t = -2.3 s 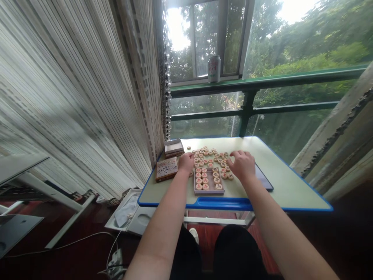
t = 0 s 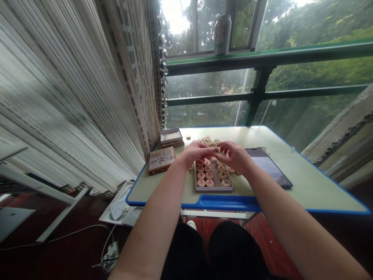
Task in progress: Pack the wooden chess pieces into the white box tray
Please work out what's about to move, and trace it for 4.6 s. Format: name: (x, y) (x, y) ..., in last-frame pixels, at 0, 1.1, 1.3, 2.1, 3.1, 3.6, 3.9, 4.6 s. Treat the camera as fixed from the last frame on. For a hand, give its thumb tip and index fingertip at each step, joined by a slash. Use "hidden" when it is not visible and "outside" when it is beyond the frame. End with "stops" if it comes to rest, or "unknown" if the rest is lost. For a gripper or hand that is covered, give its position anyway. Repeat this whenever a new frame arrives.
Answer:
round wooden chess piece: (214, 154) (214, 162) (212, 161) (213, 164) stops
left hand: (217, 151)/(215, 154) (205, 149)/(207, 149) (201, 143)/(204, 143) (196, 139)/(199, 138) (207, 139)/(209, 153) (205, 140)/(206, 152) (198, 138)/(206, 152) (201, 138)/(205, 153)
right hand: (215, 155)/(215, 148) (214, 164)/(214, 161) (214, 165)/(213, 161) (215, 166)/(213, 161) (233, 149)/(231, 150) (223, 152)/(225, 151) (223, 153)/(223, 150) (217, 156)/(217, 153)

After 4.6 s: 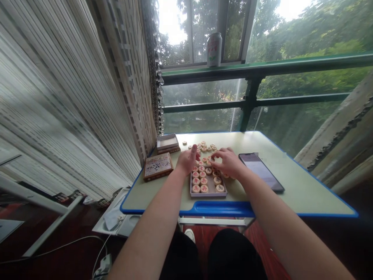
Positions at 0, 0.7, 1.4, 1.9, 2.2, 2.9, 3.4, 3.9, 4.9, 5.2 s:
round wooden chess piece: (211, 159) (208, 160) (209, 154) (209, 156) (209, 156) (209, 169) stops
left hand: (196, 145)/(201, 159) (207, 153)/(206, 160) (208, 152)/(209, 155) (207, 154)/(207, 153) (205, 154)/(204, 157) (203, 156)/(201, 162) (203, 157)/(203, 161) (203, 158)/(203, 162) (201, 156)/(200, 161) (201, 156)/(199, 161)
right hand: (212, 162)/(213, 159) (207, 162)/(211, 161) (210, 159)/(211, 154) (210, 159)/(209, 155) (211, 158)/(213, 155) (209, 171)/(211, 169) (208, 171)/(209, 169) (209, 172)/(209, 169) (225, 166)/(226, 165) (226, 165)/(228, 165)

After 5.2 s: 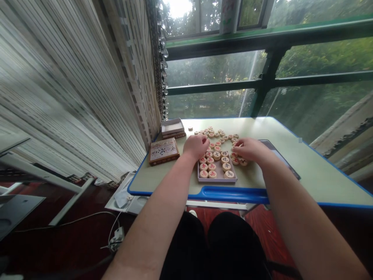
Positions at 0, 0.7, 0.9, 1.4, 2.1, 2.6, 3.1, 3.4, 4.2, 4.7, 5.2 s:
round wooden chess piece: (243, 162) (243, 162) (243, 162) (242, 159) (242, 159) (222, 152) (217, 158) (217, 158) (216, 160) (217, 164) (216, 164)
right hand: (235, 150)/(236, 150) (240, 153)/(238, 152) (238, 156)/(239, 154) (242, 164)/(239, 158) (241, 161)/(240, 157) (220, 157)/(219, 153) (218, 162)/(216, 157) (217, 161)/(215, 158) (218, 163)/(215, 158) (218, 166)/(217, 165) (220, 166)/(217, 164)

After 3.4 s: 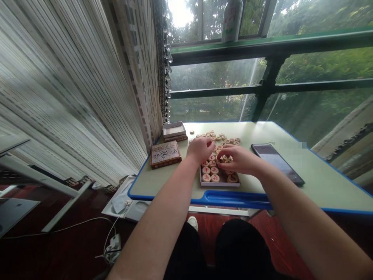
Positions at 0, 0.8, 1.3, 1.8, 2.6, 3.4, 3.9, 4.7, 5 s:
left hand: (214, 143)/(211, 150) (214, 144)/(211, 150) (214, 142)/(210, 149) (214, 143)/(211, 150) (215, 142)/(212, 149) (213, 141)/(210, 150) (208, 139)/(208, 147) (201, 135)/(203, 143) (202, 136)/(203, 146)
right hand: (220, 165)/(218, 161) (221, 167)/(217, 162) (221, 169)/(220, 168) (223, 170)/(219, 168) (223, 170)/(222, 166) (222, 166)/(219, 165) (230, 147)/(226, 148) (233, 149)/(230, 148) (234, 147)/(232, 147)

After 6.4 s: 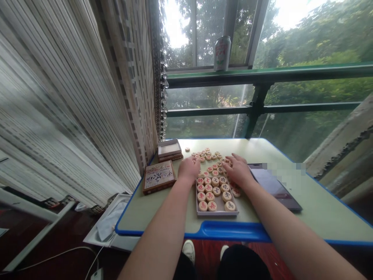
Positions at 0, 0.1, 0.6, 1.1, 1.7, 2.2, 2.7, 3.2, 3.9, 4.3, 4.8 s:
left hand: (198, 158)/(198, 160) (198, 158)/(198, 161) (203, 162)/(205, 162) (191, 164)/(198, 158) (197, 167)/(200, 164) (196, 166)/(200, 163) (197, 163)/(200, 165) (197, 165)/(200, 165) (190, 164)/(199, 162) (194, 141)/(204, 135) (191, 164)/(201, 164)
right hand: (223, 163)/(225, 158) (222, 163)/(222, 161) (221, 164)/(217, 163) (222, 166)/(217, 166) (219, 164)/(214, 162) (220, 165)/(215, 164) (219, 165)/(214, 165) (221, 163)/(217, 163) (224, 163)/(224, 153) (229, 163)/(223, 158) (232, 167)/(225, 162)

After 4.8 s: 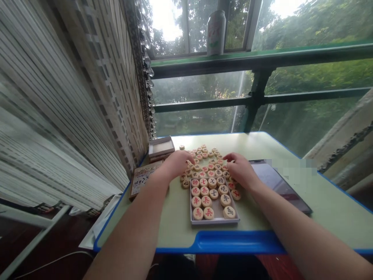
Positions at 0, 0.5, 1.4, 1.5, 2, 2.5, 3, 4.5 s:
left hand: (185, 164)/(197, 164) (185, 172)/(192, 171) (188, 175)/(198, 174) (190, 175)/(199, 174) (197, 173)/(196, 174) (198, 173)/(190, 176) (193, 173)/(185, 173) (203, 164)/(205, 157)
right hand: (231, 166)/(223, 161) (225, 166)/(218, 165) (220, 177)/(216, 180) (220, 178)/(215, 180) (221, 178)/(215, 180) (220, 177)/(216, 180) (221, 177)/(216, 180) (221, 170)/(217, 168)

